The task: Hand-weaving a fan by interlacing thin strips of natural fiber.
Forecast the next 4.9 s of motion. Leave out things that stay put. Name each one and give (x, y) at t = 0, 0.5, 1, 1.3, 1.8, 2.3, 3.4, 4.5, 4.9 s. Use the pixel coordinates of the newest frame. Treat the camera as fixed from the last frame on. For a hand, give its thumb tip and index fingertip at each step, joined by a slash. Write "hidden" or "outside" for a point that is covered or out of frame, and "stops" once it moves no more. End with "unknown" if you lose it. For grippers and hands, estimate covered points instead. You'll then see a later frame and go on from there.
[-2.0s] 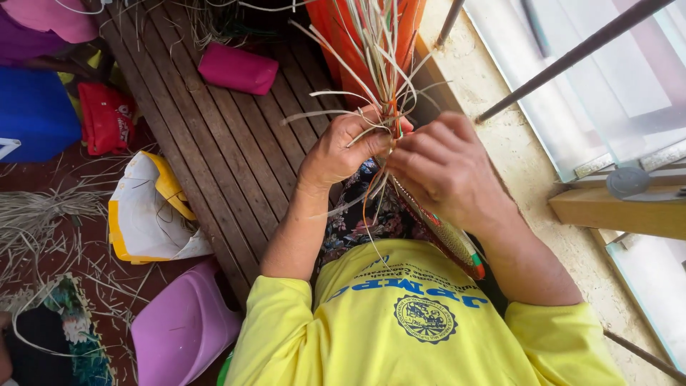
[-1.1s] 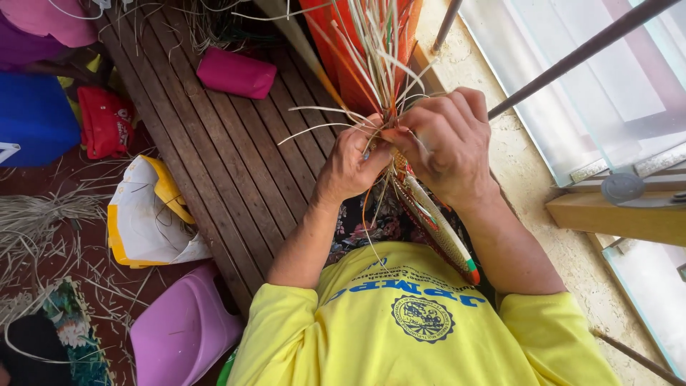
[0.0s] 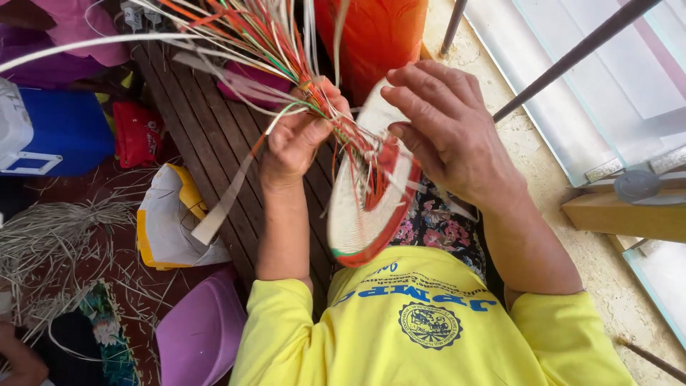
woven fiber fan with loose strips: (370, 172) (386, 191) (374, 196) (376, 195) (383, 198) (389, 198) (389, 195) (410, 188) (416, 190)
left hand: (328, 127)/(327, 87) (360, 157)/(376, 122) (361, 152)/(361, 136) (364, 145)/(358, 141) (375, 140)/(374, 146) (382, 145)/(381, 144) (379, 145)/(372, 153) (375, 135)/(377, 83) (387, 148)/(392, 125)
right hand: (388, 132)/(384, 91) (385, 96)/(388, 98) (368, 158)/(355, 131) (355, 149)/(347, 127) (364, 158)/(361, 152) (378, 140)/(368, 129) (358, 126)/(378, 102) (408, 140)/(405, 109) (406, 139)/(407, 134)

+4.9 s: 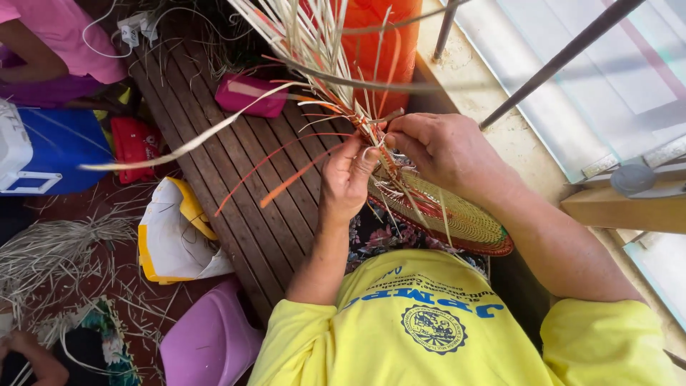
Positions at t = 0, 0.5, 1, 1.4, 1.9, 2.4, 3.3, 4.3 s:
woven fiber fan with loose strips: (407, 191) (361, 188) (397, 192) (411, 196) (413, 195) (413, 192) (415, 200) (415, 198)
left hand: (376, 152)/(380, 129) (279, 135)/(294, 119) (363, 138)/(375, 118) (379, 148)/(384, 129) (380, 155)/(381, 146) (383, 155)/(389, 141) (375, 148)/(377, 145) (370, 147)/(377, 136)
right hand: (394, 142)/(394, 136) (438, 50)/(452, 52) (449, 107)/(496, 16) (397, 151)/(389, 131) (385, 144)/(383, 133) (356, 106)/(355, 103) (384, 160)/(367, 156) (382, 152)/(381, 148)

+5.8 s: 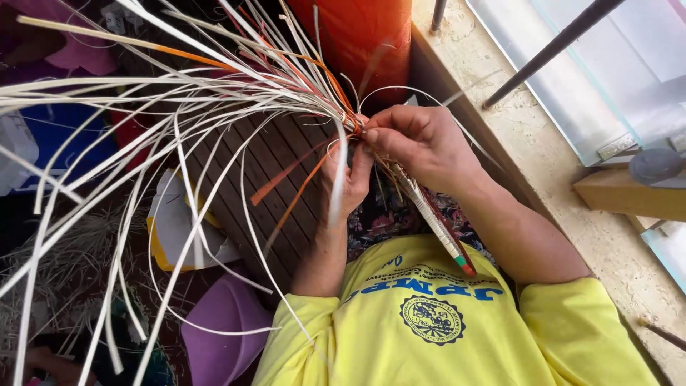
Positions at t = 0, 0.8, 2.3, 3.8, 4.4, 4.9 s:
woven fiber fan with loose strips: (418, 195) (379, 182) (377, 205) (387, 206) (386, 208) (382, 211)
left hand: (372, 150)/(364, 134) (325, 128)/(331, 105) (355, 146)/(357, 128) (383, 153)/(373, 156) (370, 150)/(367, 160) (364, 148)/(369, 166)
right hand: (370, 139)/(364, 144) outside/(567, 379) (369, 156)/(354, 129) (359, 140)/(369, 119) (363, 159)/(364, 139) (363, 176)/(362, 174)

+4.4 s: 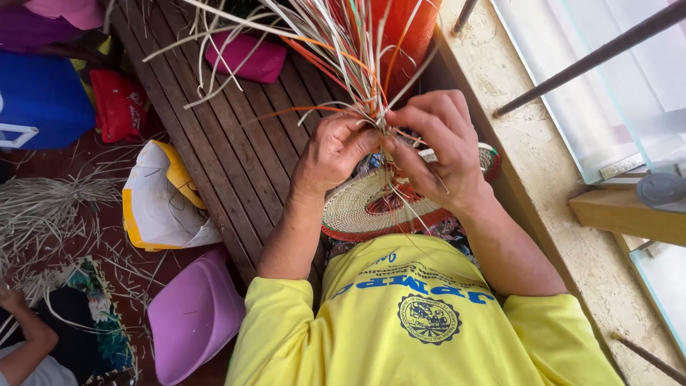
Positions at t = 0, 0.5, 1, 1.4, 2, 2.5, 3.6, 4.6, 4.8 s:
woven fiber fan with loose strips: (399, 193) (393, 196) (399, 195) (399, 195) (405, 193) (400, 181) (427, 199) (448, 214) (434, 216)
left hand: (389, 131)/(382, 142) (384, 128)/(383, 148) (380, 136)/(388, 137) (392, 139)/(394, 141) (396, 129)/(397, 122) (354, 110)/(363, 76) (398, 128)/(403, 122) (394, 150)/(377, 121) (343, 133)/(345, 115)
right hand: (383, 138)/(387, 117) (377, 157)/(376, 156) (390, 143)/(372, 133) (388, 143)/(390, 135) (401, 136)/(396, 129) (414, 122)/(413, 76) (392, 132)/(384, 110) (335, 114)/(299, 78) (355, 150)/(292, 75)

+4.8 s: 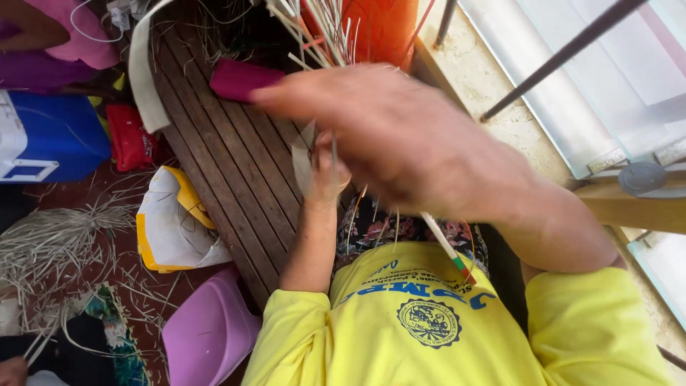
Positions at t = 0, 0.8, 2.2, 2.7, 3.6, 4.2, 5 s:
woven fiber fan with loose strips: (431, 223) (409, 198) (386, 186) (379, 192) (375, 197) (378, 196) (394, 186)
left hand: (337, 147)/(339, 130) (369, 144)/(371, 143) (346, 125)/(350, 122) (355, 143)/(364, 111) (358, 134)/(361, 141) (365, 137)/(369, 140) (360, 132)/(366, 102)
right hand: (340, 159)/(274, 94) (358, 150)/(356, 126) (377, 140)/(357, 140) (386, 116)/(389, 116) (363, 157)/(353, 150) (365, 145)/(359, 135) (383, 134)/(391, 106)

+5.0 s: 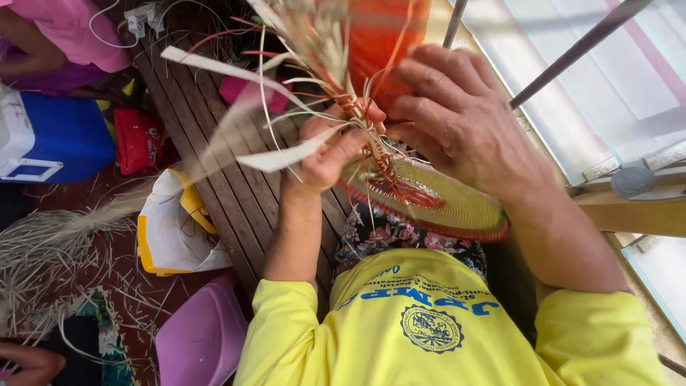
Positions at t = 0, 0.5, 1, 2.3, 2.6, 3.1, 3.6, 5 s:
woven fiber fan with loose strips: (397, 188) (419, 188) (420, 196) (416, 196) (417, 198) (404, 190) (395, 191) (388, 194)
left hand: (365, 134)/(372, 106) (390, 141)/(404, 115) (382, 129)/(382, 111) (371, 137)/(377, 138) (369, 137)/(383, 129) (354, 112)/(358, 106) (367, 146)/(381, 124) (371, 135)/(370, 148)
right hand: (387, 136)/(396, 109) (421, 100)/(427, 97) (396, 146)/(378, 113) (375, 138)/(376, 118) (388, 160)/(370, 151) (361, 118)/(348, 88) (389, 102)/(392, 94) (377, 158)/(358, 145)

